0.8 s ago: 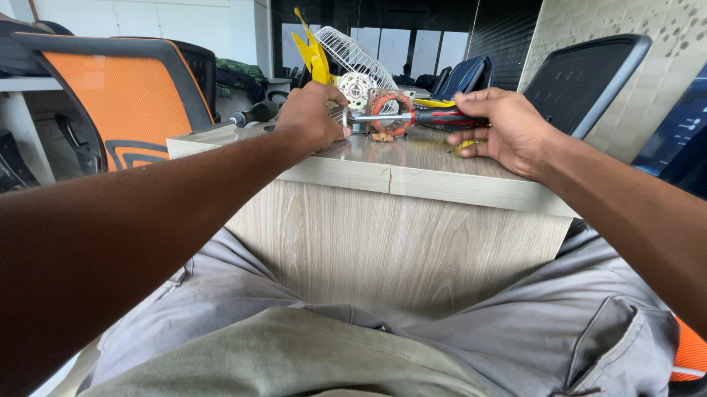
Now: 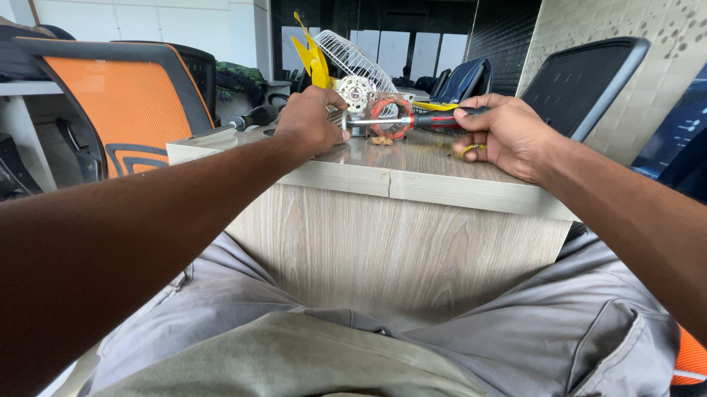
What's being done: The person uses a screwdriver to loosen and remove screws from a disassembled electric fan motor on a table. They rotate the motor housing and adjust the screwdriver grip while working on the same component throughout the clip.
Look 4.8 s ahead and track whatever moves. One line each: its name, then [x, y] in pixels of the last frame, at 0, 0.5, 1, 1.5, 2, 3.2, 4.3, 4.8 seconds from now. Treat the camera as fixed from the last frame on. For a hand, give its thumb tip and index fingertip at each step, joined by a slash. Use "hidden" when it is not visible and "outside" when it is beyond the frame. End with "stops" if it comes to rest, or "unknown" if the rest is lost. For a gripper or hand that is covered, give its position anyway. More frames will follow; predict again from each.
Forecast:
red and black screwdriver: [425, 119] [425, 119] [425, 117] [424, 120] [424, 124] [457, 111] [447, 121] [450, 120]
silver metal motor housing cover: [339, 121] [340, 122] [339, 122] [340, 123] [340, 123] [355, 127] hidden hidden
left hand: [348, 141]/[343, 110] [348, 142]/[343, 110] [347, 142]/[342, 111] [348, 143]/[343, 112] [348, 142]/[343, 112] [354, 125]/[343, 110] [383, 124]/[367, 86] [380, 120]/[375, 96]
right hand: [462, 109]/[463, 113] [455, 95]/[449, 117] [457, 113]/[458, 113] [458, 91]/[459, 117] [445, 114]/[445, 129] [492, 92]/[483, 97] [470, 106]/[473, 118] [473, 106]/[479, 113]

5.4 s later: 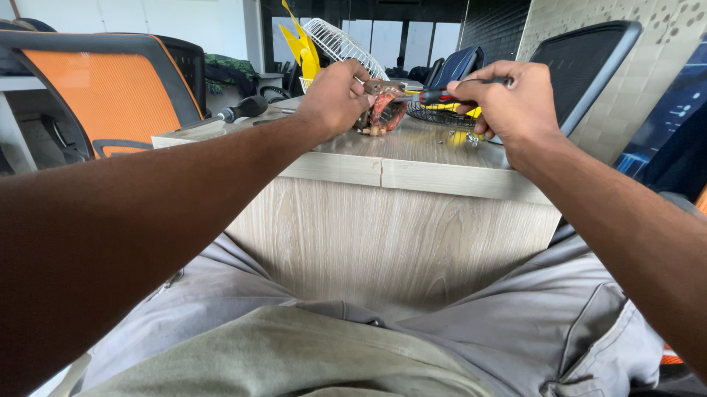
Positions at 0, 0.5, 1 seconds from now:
left hand: [366, 101]/[365, 85] [376, 105]/[369, 91] [386, 107]/[374, 101]

